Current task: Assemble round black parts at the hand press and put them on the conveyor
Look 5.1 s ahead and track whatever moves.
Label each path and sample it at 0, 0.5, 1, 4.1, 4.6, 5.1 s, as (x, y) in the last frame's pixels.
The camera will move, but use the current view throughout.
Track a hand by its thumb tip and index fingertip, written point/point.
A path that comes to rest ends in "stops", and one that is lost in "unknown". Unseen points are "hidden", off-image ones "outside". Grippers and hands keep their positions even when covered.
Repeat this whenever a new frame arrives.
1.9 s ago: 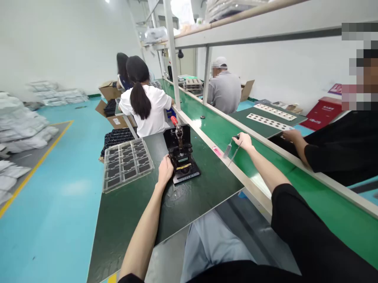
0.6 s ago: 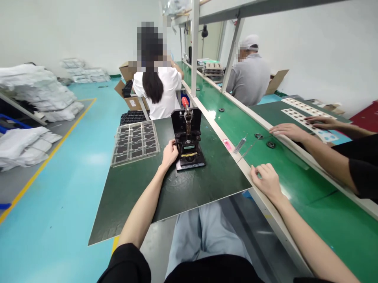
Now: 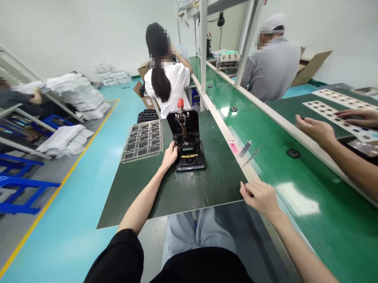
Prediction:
left hand: (176, 146)/(180, 143) (177, 153)/(182, 147) (177, 154)/(181, 148) unknown
right hand: (242, 183)/(251, 197) (247, 183)/(252, 192) (246, 181)/(252, 190) (250, 178)/(253, 184) (252, 179)/(254, 183) (247, 176)/(248, 181)

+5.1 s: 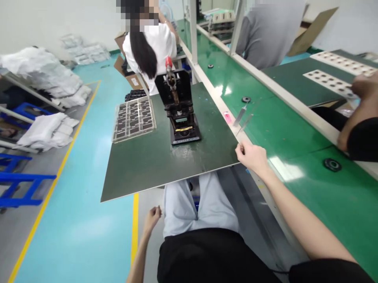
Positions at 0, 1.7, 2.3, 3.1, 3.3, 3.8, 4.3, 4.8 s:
round black part: (246, 99) (253, 111) (193, 156) (190, 161) (189, 159) (189, 155) stops
left hand: (166, 200)/(163, 210) (205, 162)/(197, 171) (196, 155)/(197, 153) (203, 170)/(202, 167) (200, 169)/(203, 162) (200, 166)/(199, 156) stops
right hand: (239, 146)/(241, 151) (258, 107)/(264, 112) (201, 165)/(202, 160) (192, 122)/(195, 131) (193, 124)/(195, 132) (190, 129)/(190, 133) stops

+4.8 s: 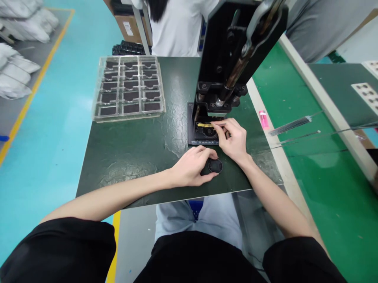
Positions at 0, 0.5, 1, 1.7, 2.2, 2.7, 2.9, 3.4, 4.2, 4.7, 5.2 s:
round black part: (214, 166) (214, 165) (215, 165) (216, 165) (217, 165) (217, 165) (217, 165) (215, 166) (219, 165) (218, 164) (215, 128)
thin pointed stick: (219, 123) (234, 155) (226, 156) (247, 151) (232, 156) (226, 156) (227, 155) (222, 156) hidden hidden hidden
left hand: (215, 174)/(216, 160) (215, 173)/(216, 157) (217, 174)/(216, 158) (217, 173)/(215, 157) (218, 175)/(215, 154) (219, 175)/(214, 154) (219, 175)/(214, 155) (218, 174)/(212, 158) (218, 175)/(216, 155) (218, 193)/(224, 194) (220, 199)/(219, 204)
right hand: (216, 122)/(213, 127) (228, 157)/(228, 166) (220, 156)/(221, 164) (241, 150)/(237, 155) (228, 156)/(225, 151) (226, 153)/(225, 160) (226, 154)/(225, 160) (222, 157)/(222, 166) (221, 169)/(223, 159) (220, 171)/(218, 158) (212, 136)/(216, 125)

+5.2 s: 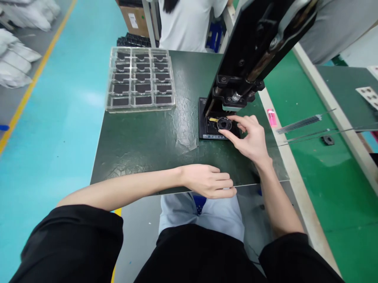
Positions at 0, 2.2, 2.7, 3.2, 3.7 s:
round black part: (224, 123) (222, 124) (222, 124) (307, 178) hidden
left hand: (228, 192)/(226, 197) (220, 177)/(232, 175) (219, 177)/(230, 174) (214, 175)/(227, 173) (210, 173)/(222, 171)
right hand: (221, 131)/(226, 121) (346, 9)/(292, 40) (213, 121)/(227, 123) (298, 177)/(309, 176) unknown

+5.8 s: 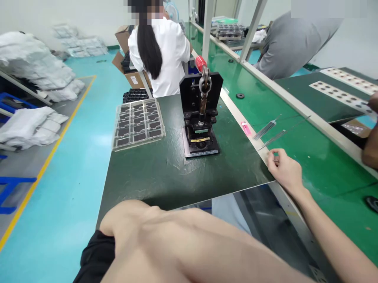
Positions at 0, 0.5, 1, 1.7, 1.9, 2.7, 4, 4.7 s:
round black part: (240, 96) (240, 96) (240, 96) (240, 96) (240, 96) (266, 121) (195, 180) (189, 174)
thin pointed stick: hidden hidden hidden hidden hidden hidden (217, 131) (206, 137)
right hand: (268, 156)/(268, 155) (268, 155)/(268, 154) (266, 155)/(266, 153) (266, 154)/(264, 153) (266, 149)/(264, 149) (263, 125)/(266, 124) (219, 129)/(213, 135) (203, 138)/(202, 142)

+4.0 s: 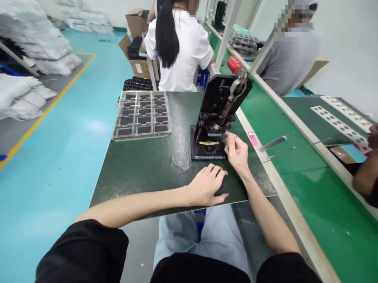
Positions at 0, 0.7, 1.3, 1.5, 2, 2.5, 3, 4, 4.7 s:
round black part: (220, 187) (217, 179) (224, 184) (223, 184) (221, 182) (220, 180) (220, 180) (219, 179) (225, 185)
thin pointed stick: (227, 137) (213, 141) (215, 140) (226, 138) (227, 173) (229, 174) (228, 176) (227, 176) (249, 168)
left hand: (228, 195)/(226, 177) (228, 197)/(227, 180) (223, 196)/(227, 178) (223, 196)/(225, 176) (227, 200)/(219, 173) stops
right hand: (230, 135)/(221, 139) (211, 141)/(208, 145) (209, 141)/(209, 146) (220, 141)/(219, 147) (224, 172)/(227, 181) (224, 175)/(228, 185) (225, 176)/(229, 185) (224, 176)/(229, 186) (242, 168)/(242, 165)

